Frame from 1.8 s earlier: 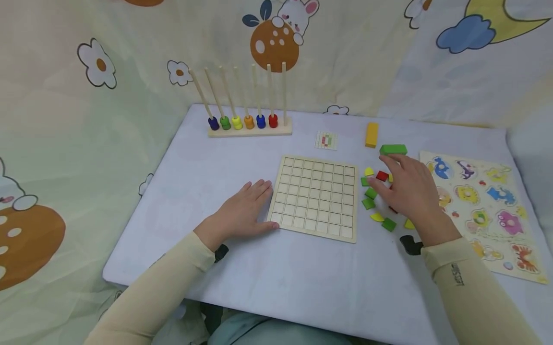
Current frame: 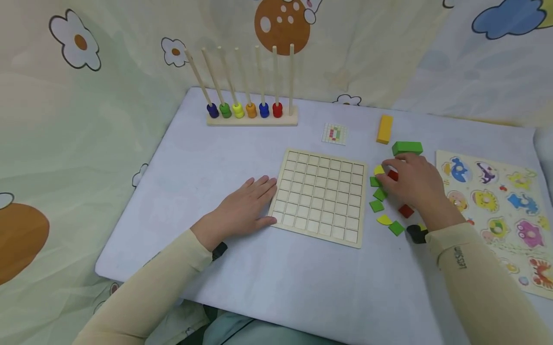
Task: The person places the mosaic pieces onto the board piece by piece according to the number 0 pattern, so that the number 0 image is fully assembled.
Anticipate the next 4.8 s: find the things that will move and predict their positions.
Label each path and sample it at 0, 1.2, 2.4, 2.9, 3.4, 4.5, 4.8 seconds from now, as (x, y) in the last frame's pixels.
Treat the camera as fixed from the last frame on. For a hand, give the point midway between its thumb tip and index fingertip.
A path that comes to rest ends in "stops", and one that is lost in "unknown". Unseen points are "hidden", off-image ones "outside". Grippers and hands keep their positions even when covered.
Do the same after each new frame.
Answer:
yellow mosaic piece: (378, 170) (377, 170) (369, 164) (353, 162) (331, 163) (312, 168) (313, 168)
right hand: (384, 171) (383, 171) (376, 167) (361, 165) (339, 165) (320, 169) (320, 170)

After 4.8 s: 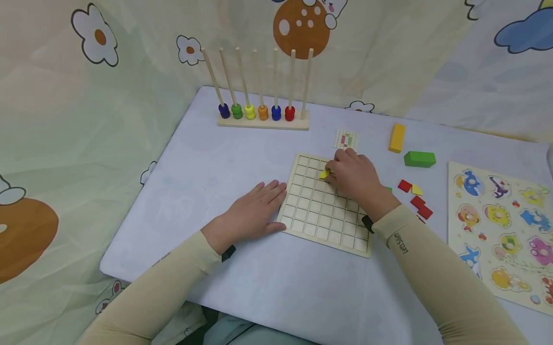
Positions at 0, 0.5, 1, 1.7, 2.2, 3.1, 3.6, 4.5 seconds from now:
right hand: (331, 176) (329, 177) (328, 178) (326, 176) (327, 177) (327, 176) (354, 163) (411, 168)

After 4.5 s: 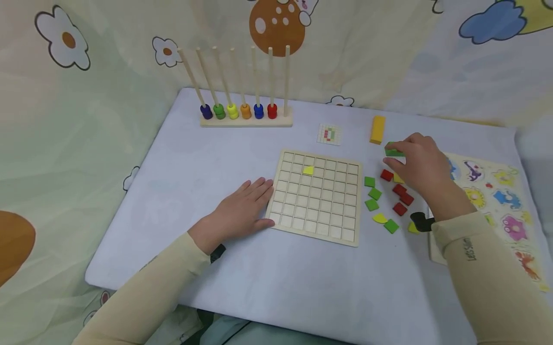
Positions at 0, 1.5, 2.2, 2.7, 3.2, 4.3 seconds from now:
yellow mosaic piece: (397, 179) (397, 176) (396, 176) (397, 170) (382, 166) (339, 167)
right hand: (390, 157) (400, 180) (401, 181) (401, 177) (384, 170) (341, 172)

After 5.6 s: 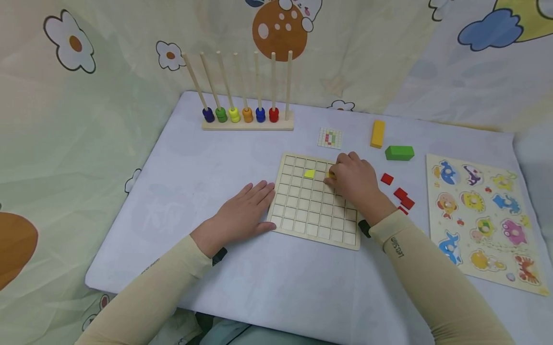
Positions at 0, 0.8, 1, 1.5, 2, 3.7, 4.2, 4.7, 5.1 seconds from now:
right hand: (332, 179) (332, 180) (332, 179) (333, 180) (340, 172) (397, 172) (394, 180) (393, 184) (392, 184)

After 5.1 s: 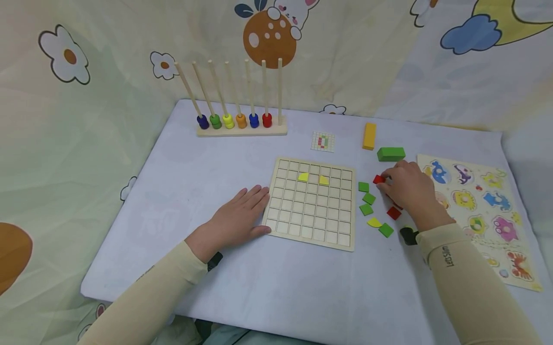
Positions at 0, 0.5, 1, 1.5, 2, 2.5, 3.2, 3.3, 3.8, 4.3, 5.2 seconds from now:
red square mosaic piece: (378, 179) (375, 176) (360, 171) (339, 170) (323, 173) (316, 175) stops
right hand: (385, 185) (381, 182) (365, 176) (344, 175) (327, 177) (320, 179) (317, 182) (317, 182) (317, 181) (317, 182) (331, 175)

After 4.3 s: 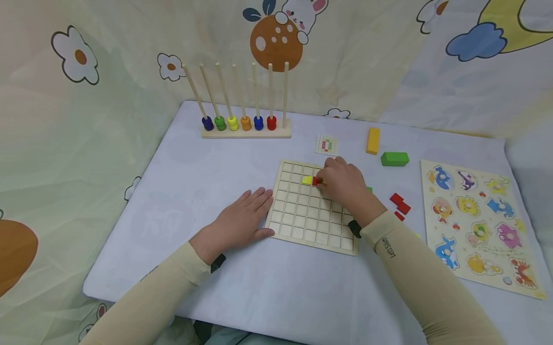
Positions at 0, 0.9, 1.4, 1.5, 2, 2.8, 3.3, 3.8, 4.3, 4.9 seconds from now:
red square mosaic piece: (397, 198) (397, 198) (397, 198) (397, 198) (397, 198) (397, 198) (396, 199) (397, 198) (396, 197) (389, 189)
right hand: (320, 186) (335, 179) (354, 178) (357, 179) (378, 180) (396, 189) (399, 200) (400, 204) (400, 203) (391, 193)

